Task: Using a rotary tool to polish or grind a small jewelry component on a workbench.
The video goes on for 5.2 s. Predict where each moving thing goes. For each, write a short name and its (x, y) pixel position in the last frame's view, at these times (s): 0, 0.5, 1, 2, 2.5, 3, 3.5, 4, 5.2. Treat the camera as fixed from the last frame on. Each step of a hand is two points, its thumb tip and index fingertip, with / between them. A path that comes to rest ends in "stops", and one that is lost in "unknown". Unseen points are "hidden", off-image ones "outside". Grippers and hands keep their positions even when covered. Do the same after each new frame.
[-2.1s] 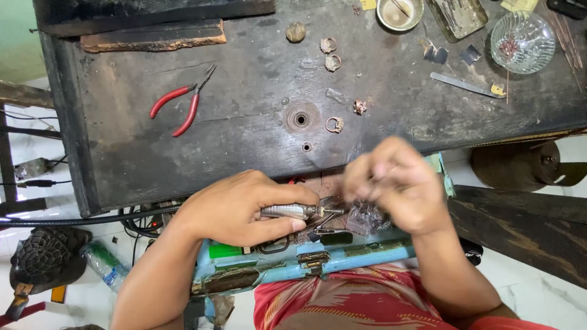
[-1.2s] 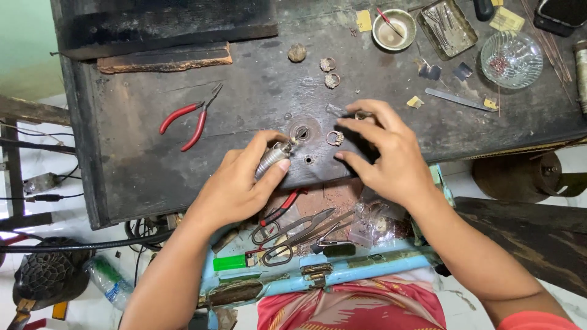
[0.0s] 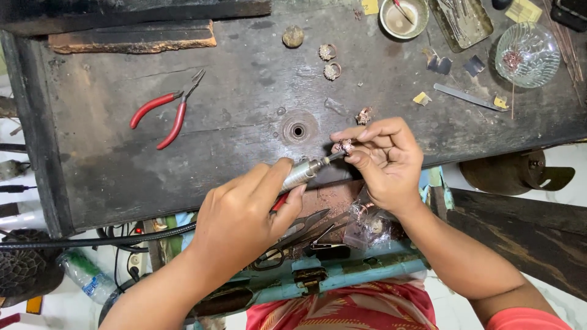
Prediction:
left hand: (296, 188)/(289, 169) (296, 190)/(285, 171) (297, 190)/(285, 173) (296, 191)/(286, 173) (295, 192)/(284, 177) (293, 189)/(280, 176) (290, 188)/(278, 174) (287, 185)/(275, 175) (293, 190)/(281, 179)

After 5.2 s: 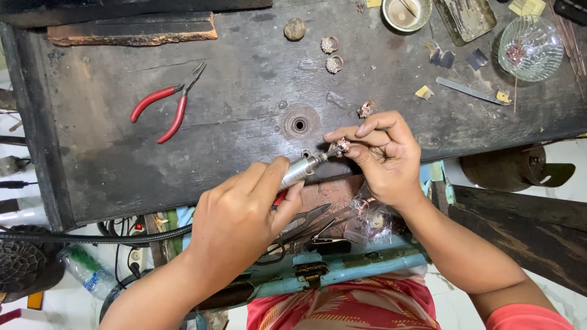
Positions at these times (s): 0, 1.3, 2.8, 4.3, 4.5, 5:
ornate copper ring: (340, 147) (348, 132) (345, 141) stops
left hand: (295, 182)/(283, 171) (283, 179)/(277, 164) (295, 180)/(285, 167) stops
right hand: (352, 144)/(364, 138) (353, 142)/(348, 120) (347, 147)/(373, 140) (351, 146)/(379, 145) stops

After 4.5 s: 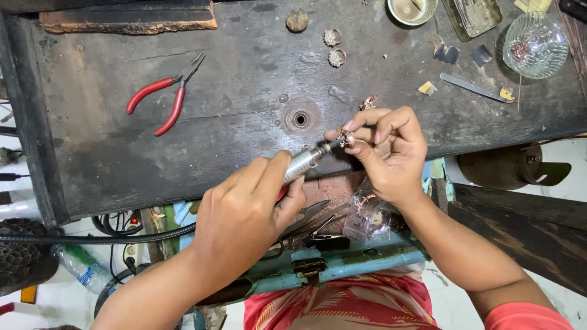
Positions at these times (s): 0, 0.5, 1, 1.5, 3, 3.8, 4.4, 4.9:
silver rotary tool handpiece: (300, 163) (300, 165) (298, 164) (295, 166) (268, 159) (292, 165) (297, 167) (291, 163)
ornate copper ring: (347, 139) (346, 139) (344, 140) (344, 141) (340, 138) (341, 142) (338, 144) (336, 145)
left hand: (294, 175)/(287, 162) (295, 177)/(287, 164) (292, 174)/(284, 162) (289, 178)/(282, 162) (266, 170)/(258, 159) (293, 177)/(275, 174) (298, 177)/(283, 170) (296, 174)/(281, 165)
right hand: (352, 142)/(382, 142) (353, 141)/(380, 142) (353, 141)/(380, 143) (354, 140)/(379, 142) (348, 147)/(374, 132) (347, 151)/(356, 133) (345, 151)/(350, 135) (343, 155)/(351, 139)

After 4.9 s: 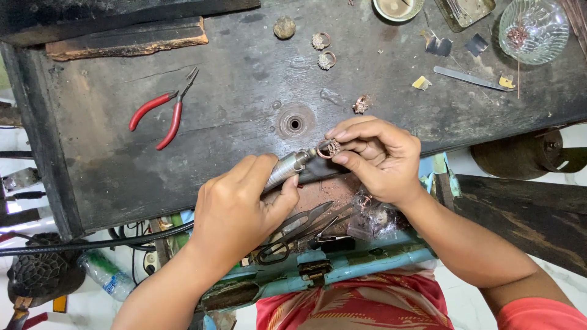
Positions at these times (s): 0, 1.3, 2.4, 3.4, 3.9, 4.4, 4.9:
silver rotary tool handpiece: (284, 169) (271, 166) (291, 171) (285, 168) (265, 158) (267, 155) (286, 166)
ornate copper ring: (327, 148) (335, 138) (331, 145) (328, 147) (403, 86) (333, 124) (333, 124)
ornate copper ring: (361, 105) (361, 105) (361, 105) (361, 105) (361, 105) (361, 105) (340, 139)
left hand: (289, 178)/(274, 171) (277, 173)/(261, 170) (293, 181)/(279, 174) (288, 178)/(274, 172) (271, 165)/(255, 166) (270, 162)/(257, 163) (292, 178)/(280, 167)
right hand: (336, 157)/(341, 141) (340, 149)/(347, 131) (338, 154)/(348, 142) (332, 155)/(344, 149) (404, 96)/(424, 81) (353, 121)/(366, 85) (336, 147)/(342, 120)

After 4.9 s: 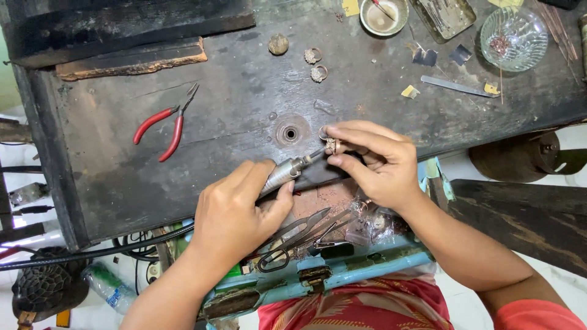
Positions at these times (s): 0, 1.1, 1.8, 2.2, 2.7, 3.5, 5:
right hand: (329, 155)/(333, 129) (331, 158)/(334, 141) (336, 156)/(337, 142) (336, 152)/(332, 145) (334, 154)/(330, 145) stops

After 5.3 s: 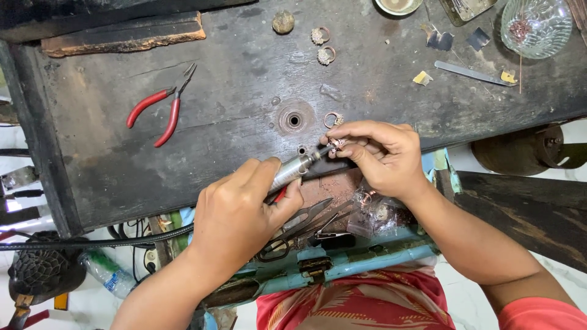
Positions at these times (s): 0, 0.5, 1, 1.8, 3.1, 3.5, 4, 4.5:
silver rotary tool handpiece: (291, 171) (292, 170) (275, 165) (294, 164) (295, 168) stops
ornate copper ring: (337, 144) (336, 146) (341, 137) (342, 131) (339, 138) stops
left hand: (290, 182)/(275, 173) (293, 184)/(275, 173) (279, 173)/(265, 167) (295, 175)/(280, 162) (296, 178)/(280, 166) (300, 182)/(283, 168) (296, 180)/(279, 170) (296, 180)/(279, 171)
right hand: (344, 140)/(333, 135) (343, 141)/(333, 136) (333, 147)/(342, 126) (345, 138)/(347, 123) (340, 143)/(350, 136) (341, 143)/(351, 135) (340, 146)/(347, 135) (343, 141)/(344, 134)

